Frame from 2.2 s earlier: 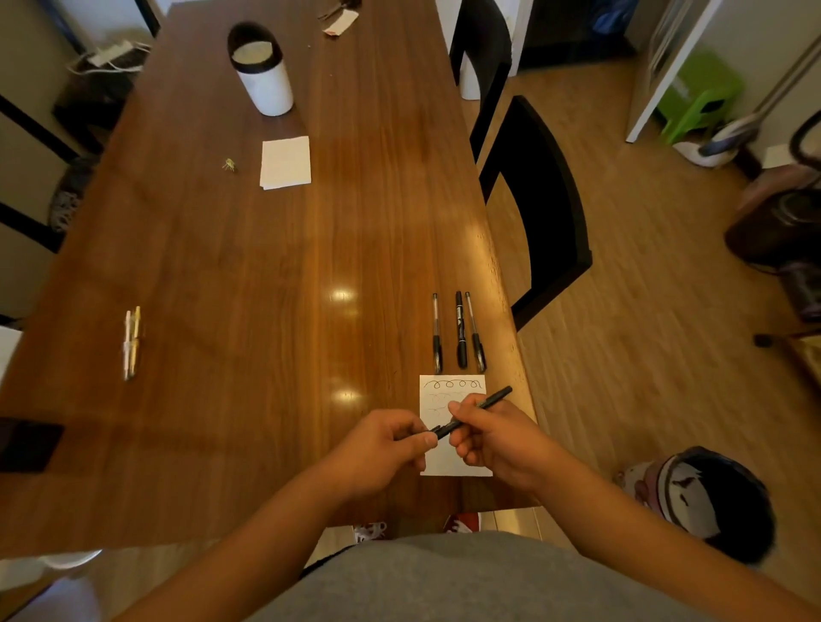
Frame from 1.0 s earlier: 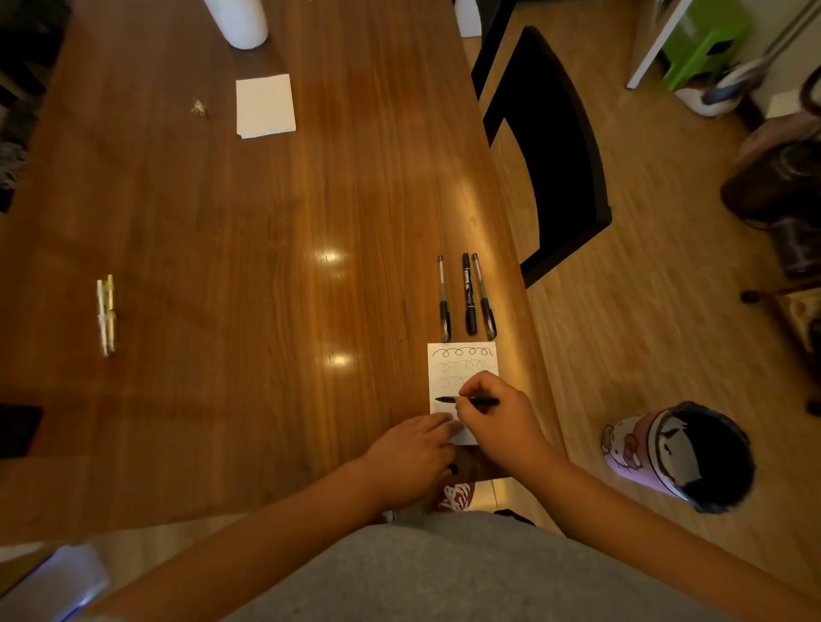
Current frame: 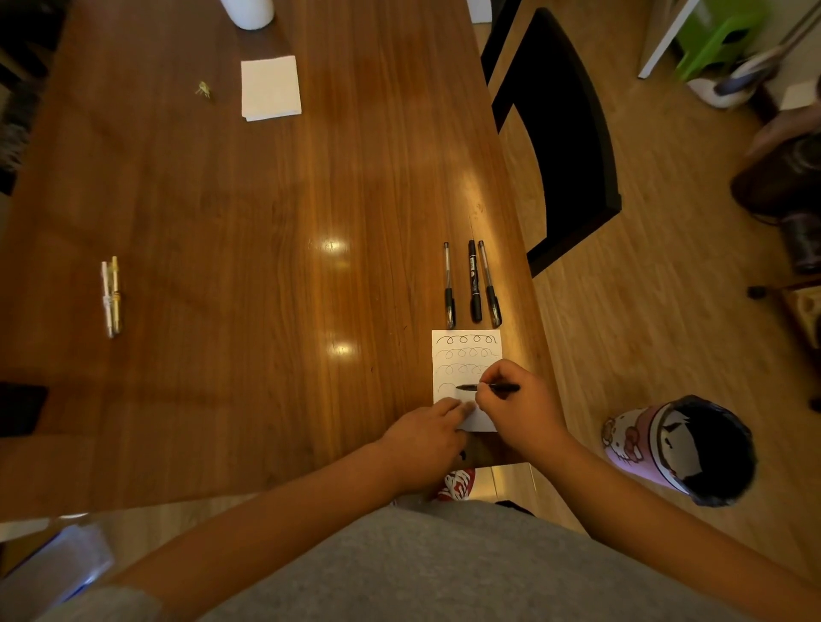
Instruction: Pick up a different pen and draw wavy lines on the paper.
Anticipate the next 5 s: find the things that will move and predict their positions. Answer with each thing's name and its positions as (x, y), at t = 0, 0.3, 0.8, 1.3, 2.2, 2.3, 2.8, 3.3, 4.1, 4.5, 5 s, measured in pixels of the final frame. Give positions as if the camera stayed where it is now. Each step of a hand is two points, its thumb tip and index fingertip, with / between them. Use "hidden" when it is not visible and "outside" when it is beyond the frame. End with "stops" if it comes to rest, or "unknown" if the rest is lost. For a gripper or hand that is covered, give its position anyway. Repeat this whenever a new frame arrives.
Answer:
black marker pen: (489, 387) (480, 388) (498, 383) (503, 393) (519, 387) (521, 390) (514, 388) (532, 390) (534, 388) (553, 387) (576, 392)
left hand: (465, 451)/(465, 432) (467, 451)/(466, 433) (471, 452)/(471, 433) (475, 451)/(476, 431) (487, 447)/(483, 427) (487, 447)/(484, 428) (492, 447)/(490, 426) (493, 449)/(493, 430) (498, 447)/(493, 426) (501, 448)/(493, 430) (503, 415)/(506, 411)
right hand: (477, 387)/(477, 385) (471, 388)/(472, 386) (486, 383)/(487, 381) (493, 393)/(492, 390) (509, 386)/(510, 386) (511, 388)/(512, 388) (505, 387)/(505, 386) (524, 389)/(523, 389) (524, 386)/(525, 388) (544, 385)/(542, 386) (577, 386)/(573, 394)

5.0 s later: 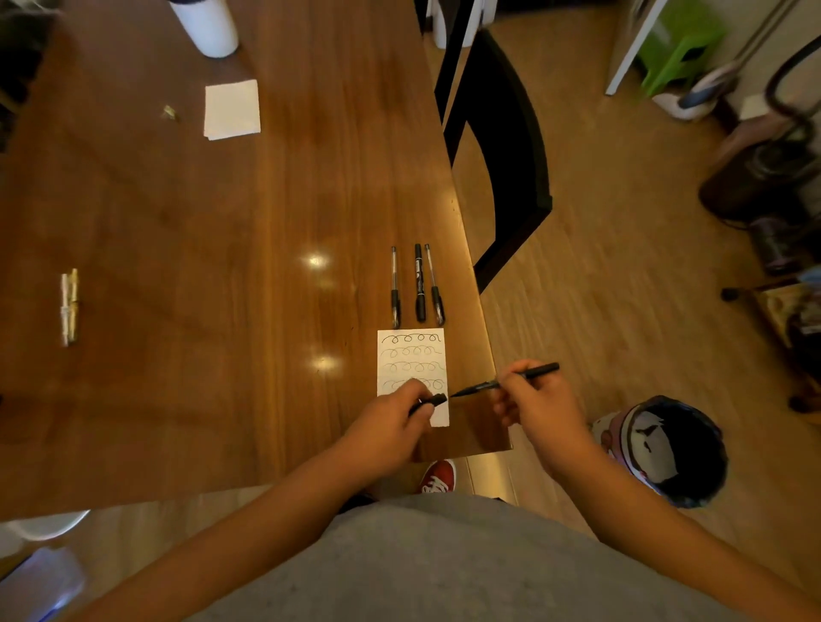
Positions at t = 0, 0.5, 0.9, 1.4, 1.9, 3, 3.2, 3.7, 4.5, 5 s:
black marker pen: (505, 381) (504, 358) (476, 354) (448, 338) (396, 308) (371, 287) stops
left hand: (434, 405)/(438, 401) (441, 389)/(451, 389) (442, 385)/(451, 387) (413, 373)/(427, 384) (361, 365)/(339, 327) (341, 365)/(327, 332) (324, 371)/(321, 366) (175, 432)/(177, 432) (85, 402)/(89, 355) (75, 406)/(84, 356)
right hand: (502, 374)/(496, 381) (505, 346)/(497, 358) (474, 342)/(468, 357) (435, 331)/(428, 344) (380, 300)/(394, 310) (362, 294)/(381, 306) (367, 341)/(378, 352) (270, 393)/(282, 405) (65, 302)/(79, 308) (62, 276)/(80, 279)

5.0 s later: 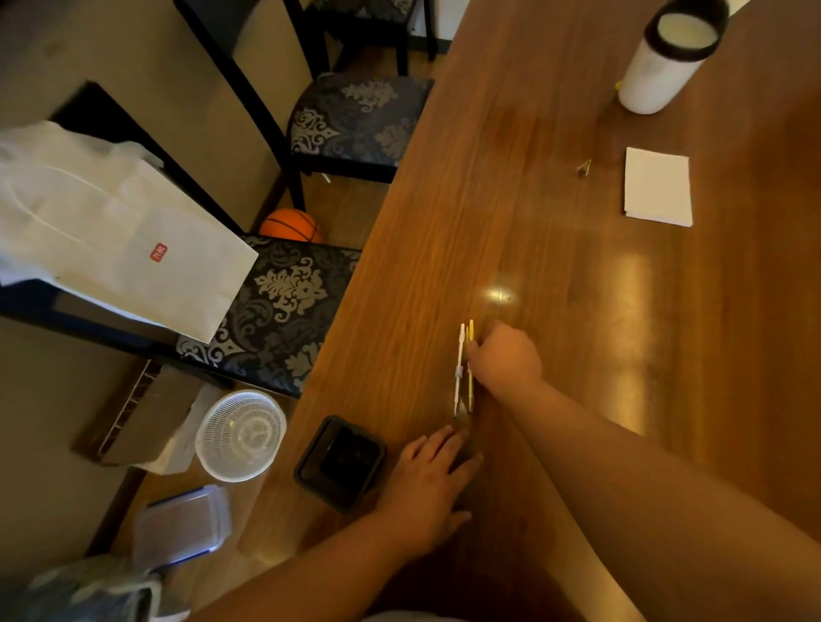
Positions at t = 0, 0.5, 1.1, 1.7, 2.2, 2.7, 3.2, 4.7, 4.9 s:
yellow pen: (471, 365) (486, 374) (559, 468) outside outside outside outside outside outside
left hand: (468, 506)/(481, 445) (467, 508)/(480, 447) (477, 498)/(478, 453) outside/(673, 602) outside outside outside outside outside
right hand: (474, 338)/(483, 344) (476, 349)/(492, 348) (551, 439)/(545, 438) outside outside outside outside outside outside

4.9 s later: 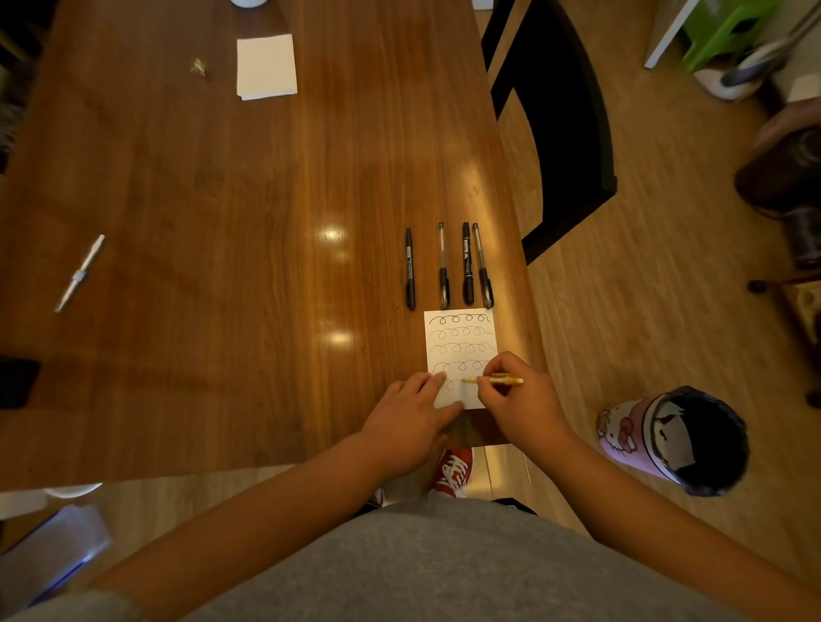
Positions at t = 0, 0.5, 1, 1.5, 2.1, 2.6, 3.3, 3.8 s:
yellow pen: (493, 380) (496, 390) (503, 380) (514, 388) (520, 382) (525, 390) (531, 387) (558, 377)
left hand: (446, 428)/(462, 392) (452, 429)/(462, 396) (455, 432)/(475, 392) (460, 433)/(483, 390) (463, 434)/(485, 393) (467, 438)/(490, 393) (472, 432)/(491, 393) (475, 430)/(491, 394)
right hand: (476, 379)/(482, 378) (481, 388)/(484, 387) (489, 377)/(493, 375) (498, 386)/(502, 387) (505, 378)/(510, 379) (510, 387)/(514, 388) (517, 384)/(521, 385) (562, 360)/(551, 376)

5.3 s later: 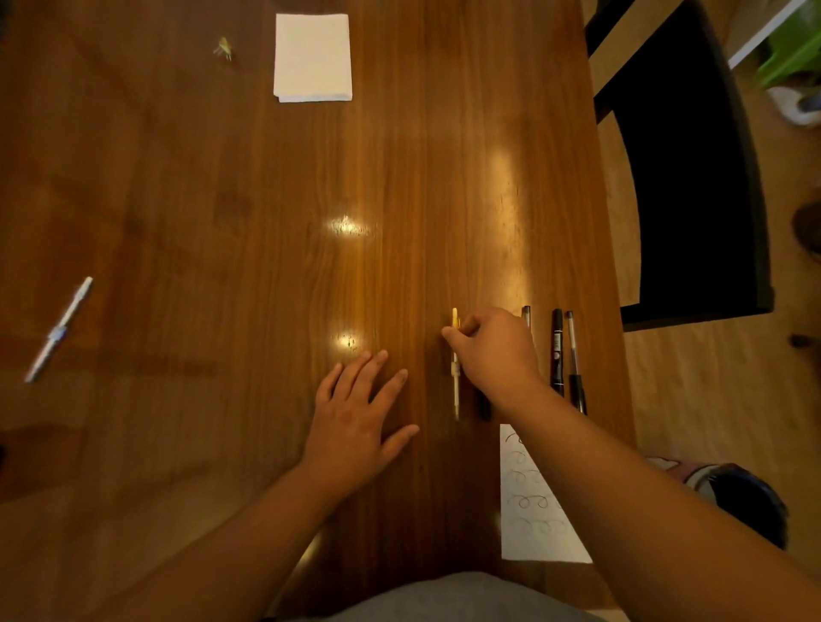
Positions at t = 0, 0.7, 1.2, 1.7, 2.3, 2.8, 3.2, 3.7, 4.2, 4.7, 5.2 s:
white pen: (59, 331) (59, 331) (59, 331) (59, 331) (59, 331) (91, 331) (170, 377) (367, 548) (571, 542) (642, 543) (581, 568)
left hand: (414, 424)/(399, 371) (409, 429)/(393, 377) (330, 542)/(321, 523) (137, 531)/(144, 487) (115, 494)/(125, 428) (102, 493)/(115, 428) (93, 494)/(107, 438) (168, 548)/(178, 527) (419, 572)/(404, 552) (508, 607)/(513, 549) (504, 602)/(513, 548)
right hand: (445, 324)/(456, 337) (465, 348)/(479, 366) (448, 494)/(455, 502) (257, 464)/(266, 481) (54, 310)/(92, 331) (86, 297)/(93, 313) (159, 339)/(154, 351) (393, 470)/(362, 516) (580, 469)/(566, 512) (624, 488)/(604, 503) (560, 565)/(572, 573)

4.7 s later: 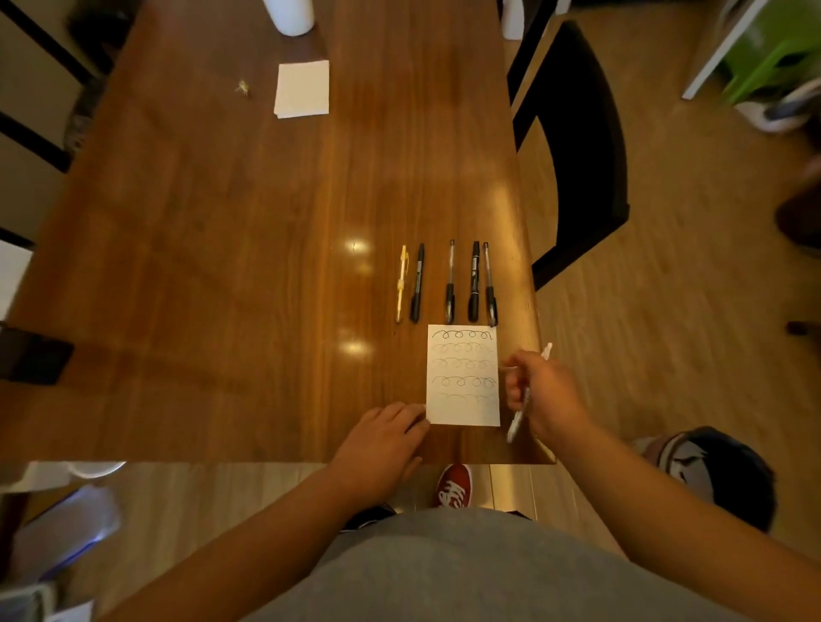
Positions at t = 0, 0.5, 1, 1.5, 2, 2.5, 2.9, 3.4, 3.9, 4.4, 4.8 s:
white pen: (529, 394) (475, 406) (464, 406) (482, 410) (474, 411) (494, 411) (495, 418) (502, 411) (513, 421) (511, 413) (526, 420)
left hand: (425, 451)/(434, 412) (426, 454)/(436, 415) (426, 452)/(444, 411) (430, 454)/(449, 416) (431, 450)/(446, 408) (434, 454)/(448, 408) (442, 453)/(460, 415) (446, 453)/(460, 415) (455, 456)/(471, 414) (463, 458)/(478, 414) (468, 462)/(481, 417)
right hand: (513, 351)/(498, 364) (457, 403)/(464, 404) (449, 402)/(455, 406) (467, 406)/(473, 408) (459, 409)/(466, 412) (479, 408)/(485, 410) (482, 417)/(486, 418) (489, 407)/(493, 408) (499, 418)/(502, 422) (499, 410)/(503, 410) (513, 417)/(515, 419)

